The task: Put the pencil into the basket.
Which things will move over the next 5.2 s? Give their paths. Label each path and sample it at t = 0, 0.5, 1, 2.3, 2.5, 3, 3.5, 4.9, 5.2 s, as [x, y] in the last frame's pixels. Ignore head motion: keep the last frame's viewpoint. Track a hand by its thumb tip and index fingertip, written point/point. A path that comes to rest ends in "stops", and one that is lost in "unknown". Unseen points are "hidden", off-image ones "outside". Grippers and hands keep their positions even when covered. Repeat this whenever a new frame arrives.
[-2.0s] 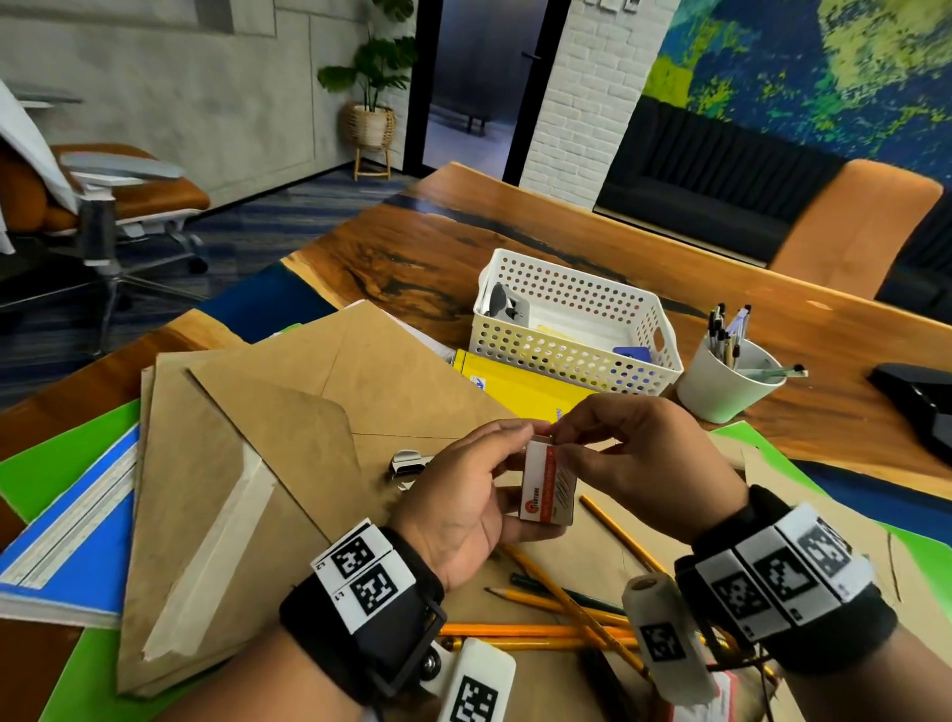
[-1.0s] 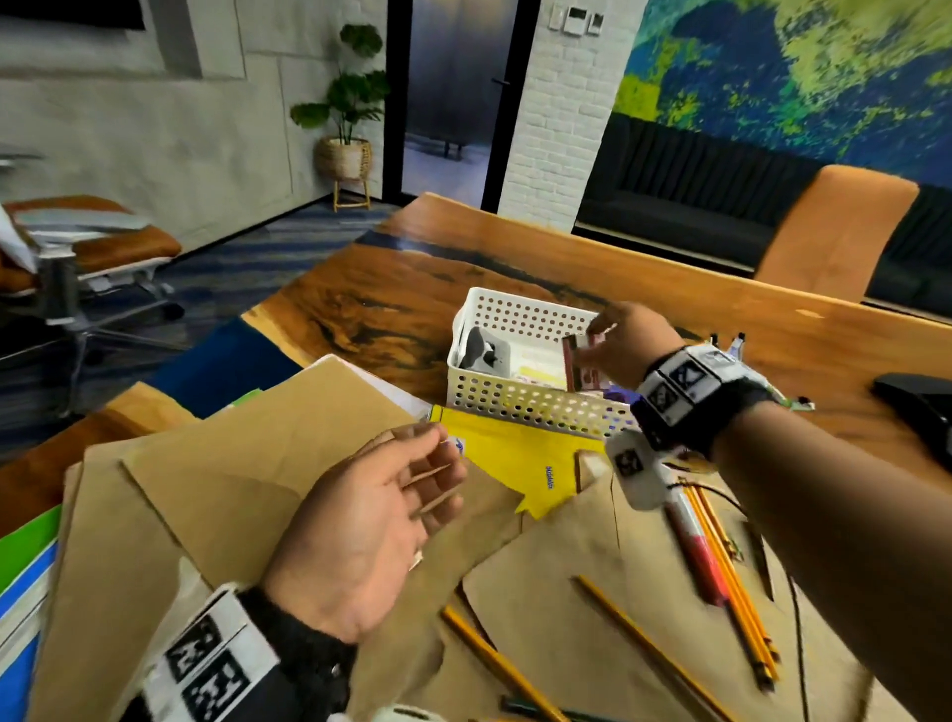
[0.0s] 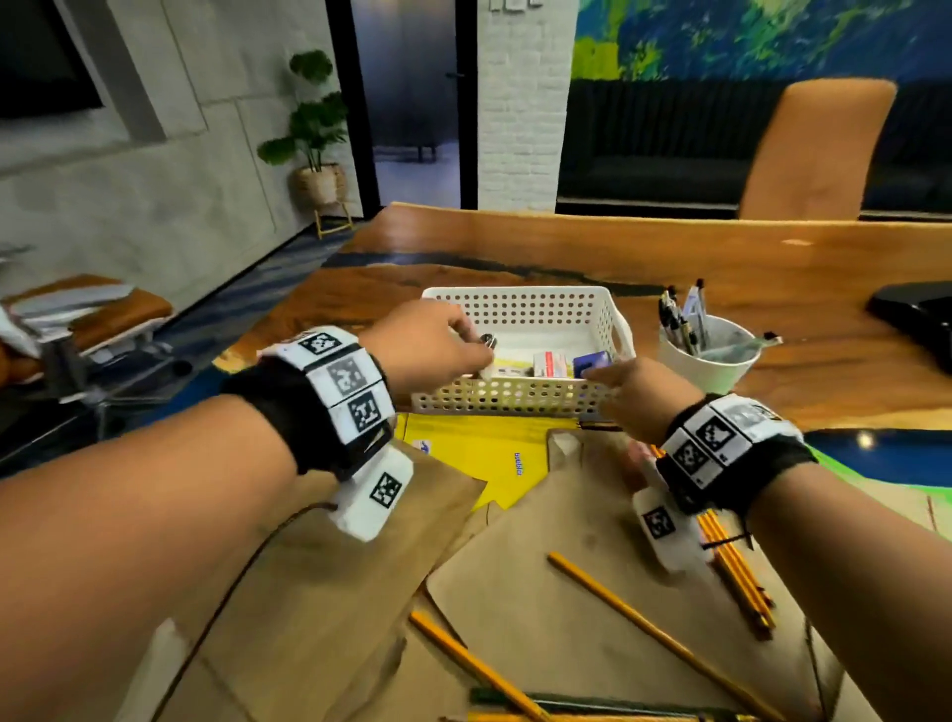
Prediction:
black binder clip: [486, 342] [507, 359] [523, 372] [523, 372] [523, 372] [523, 372] hidden hidden hidden
yellow pencil: [662, 636] [662, 636] [546, 425] [540, 352] stops
yellow pencil: [483, 670] [483, 670] [483, 670] [483, 670] [562, 708] [503, 272] hidden [530, 356] [530, 356]
left hand: [493, 354]/[478, 353] [593, 462]/[567, 454] [457, 446]/[448, 438] [579, 683]/[556, 621] outside/[553, 689] [527, 249]/[542, 256] [587, 419]/[568, 416] [510, 373]/[487, 371] [525, 355]/[484, 347]
right hand: [606, 394]/[584, 382] [587, 425]/[564, 374] [592, 421]/[561, 367] [585, 423]/[557, 369] [587, 428]/[560, 371] [581, 424]/[557, 372] [591, 425]/[565, 374] [584, 423]/[558, 368] [584, 422]/[558, 368]

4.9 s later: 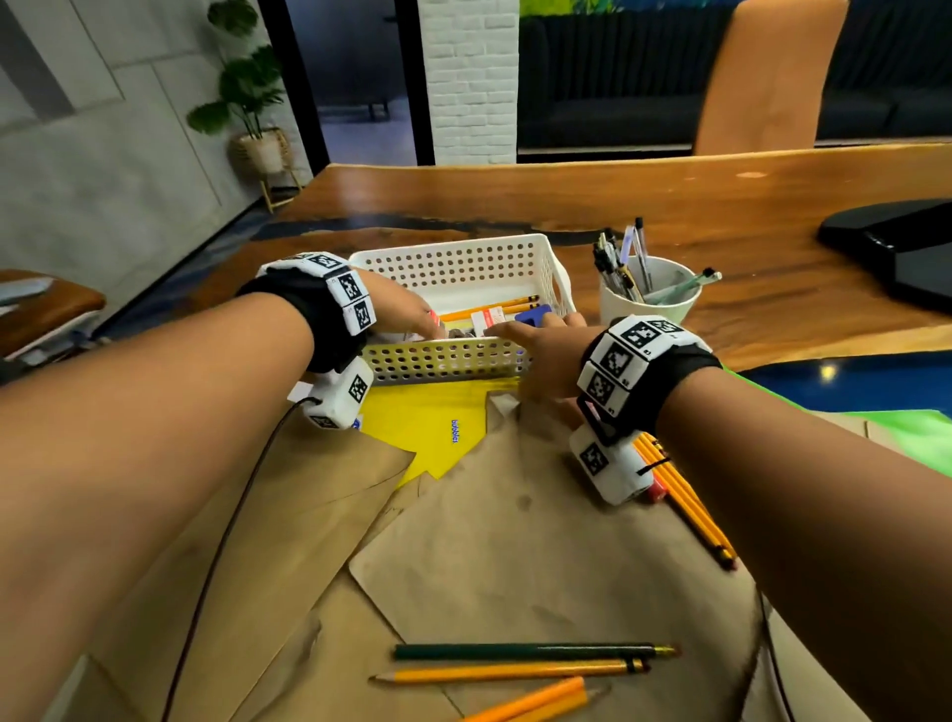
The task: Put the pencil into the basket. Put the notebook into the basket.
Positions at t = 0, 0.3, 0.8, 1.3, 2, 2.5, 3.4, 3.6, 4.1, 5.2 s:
yellow spiral notebook: [428, 421] [428, 421] [428, 421] [386, 384] [430, 150] [434, 175] [455, 259] stops
left hand: [443, 336]/[423, 337] [455, 316]/[416, 311] [390, 469]/[379, 384] [344, 367]/[349, 329] [367, 229]/[356, 168] [370, 150]/[394, 138] [418, 235]/[436, 186] [442, 249]/[446, 238] [376, 448]/[384, 423] [453, 369]/[460, 360]
right hand: [521, 381]/[493, 327] [520, 381]/[492, 326] [523, 381]/[493, 324] [521, 380]/[501, 322] [479, 213]/[506, 179] [508, 290]/[512, 296] [491, 328]/[491, 343] [488, 328]/[491, 343] [487, 327]/[490, 338] [490, 324]/[492, 334]

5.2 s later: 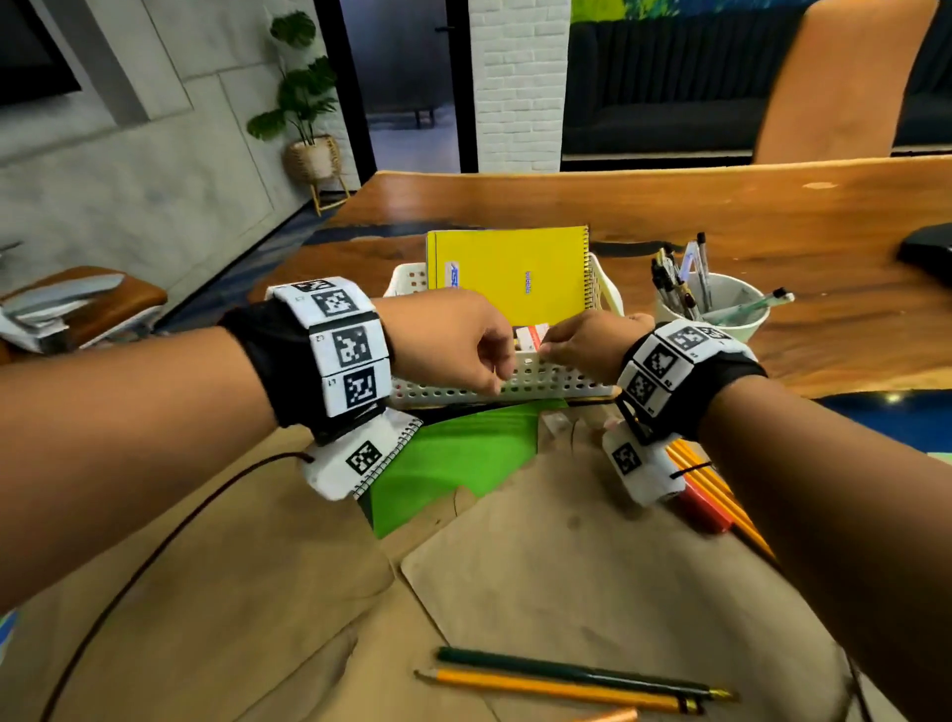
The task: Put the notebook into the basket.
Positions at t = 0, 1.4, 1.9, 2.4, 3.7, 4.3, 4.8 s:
plain brown envelope: [208, 588] [364, 134] [200, 100] [437, 127] [484, 219] stops
taped brown envelope: [201, 542] [201, 542] [201, 542] [201, 542] [201, 542] [178, 571] [180, 548]
left hand: [502, 387]/[509, 377] [324, 221]/[262, 212] [280, 226]/[258, 240] [400, 201]/[375, 184] [232, 373]/[236, 355] [244, 455]/[272, 405] [299, 341]/[297, 325]
right hand: [539, 340]/[540, 349] [516, 209]/[515, 187] unknown

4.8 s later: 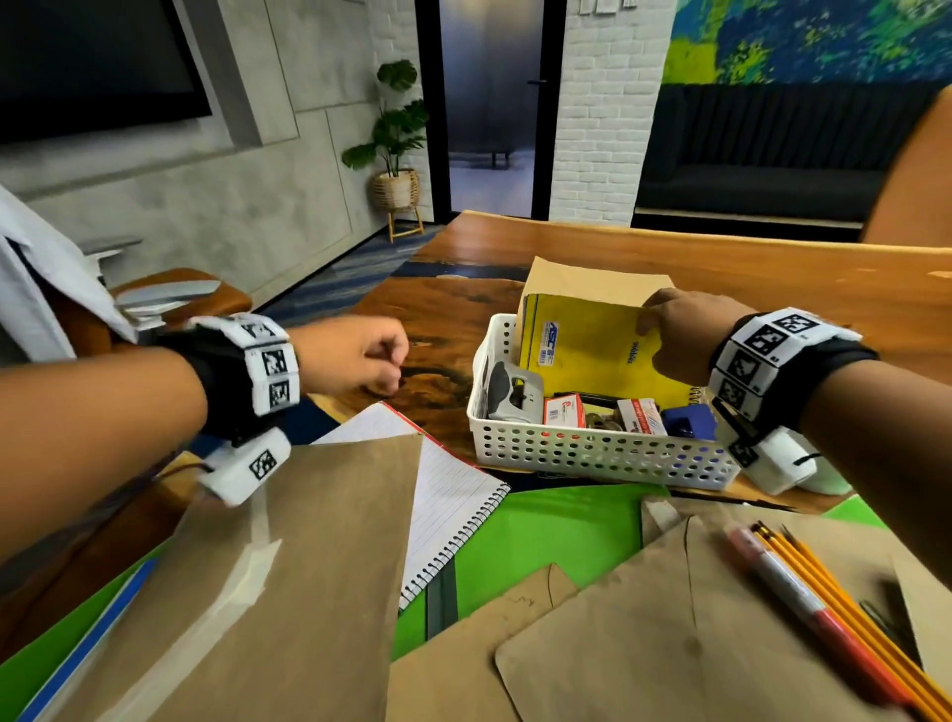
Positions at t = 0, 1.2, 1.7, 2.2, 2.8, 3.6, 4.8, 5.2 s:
taped brown envelope: [260, 588] hidden [627, 237] [593, 267] stops
red-orange marker: [811, 610] [811, 610] [811, 610] [811, 610] [811, 610] [604, 362] [609, 386] [609, 386]
bunch of yellow pencils: [851, 618] [851, 618] [851, 618] [851, 618] [851, 618] [851, 618] [568, 346] [580, 347]
right hand: [663, 351]/[632, 338] [668, 347]/[650, 345] [672, 347]/[649, 340] [666, 342]/[640, 333] [689, 385]/[684, 385] [599, 370]/[628, 358] [606, 356]/[615, 345] [595, 355]/[600, 341]

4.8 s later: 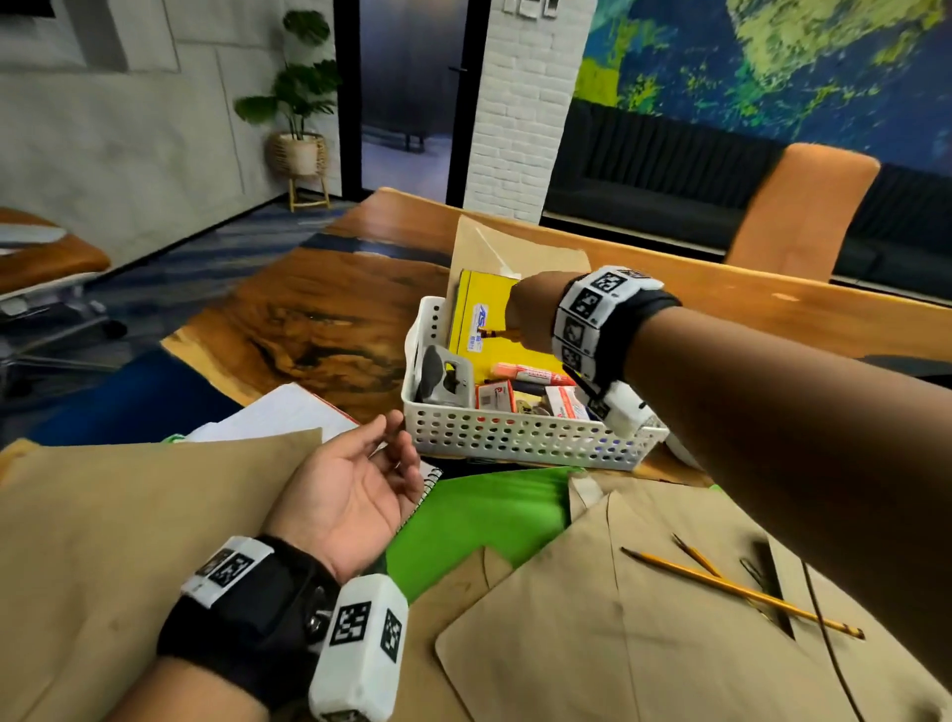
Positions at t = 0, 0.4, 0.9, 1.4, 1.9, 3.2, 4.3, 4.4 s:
bunch of yellow pencils: [501, 333] [512, 336] [533, 388] stops
pair of yellow pencils: [739, 590] [739, 590] [739, 590] [587, 369] [535, 383] stops
green pencil and yellow pencil: hidden hidden outside outside outside [526, 347] [530, 375] [530, 375]
right hand: [535, 346]/[543, 336] [525, 344]/[528, 332] [666, 553]/[684, 523] [614, 376]/[621, 378] [524, 373]/[528, 347] [554, 349]/[568, 339] [703, 558]/[726, 546] [701, 553]/[709, 534]

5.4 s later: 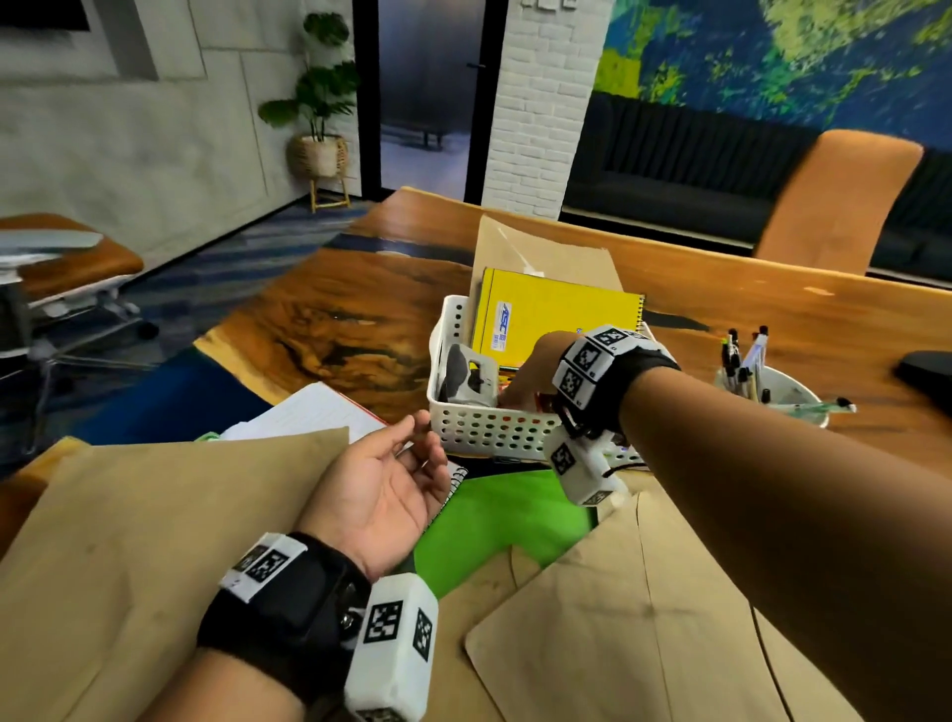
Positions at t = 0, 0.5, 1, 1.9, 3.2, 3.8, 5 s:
red and white paper clip box: [592, 402] [592, 402] [589, 405] [466, 436] [462, 457] [471, 473] [487, 472]
left hand: [418, 419]/[434, 413] [418, 420]/[436, 411] [419, 420]/[437, 410] [432, 405]/[483, 402] [447, 413]/[498, 453] [465, 422]/[501, 469] [465, 422]/[523, 460]

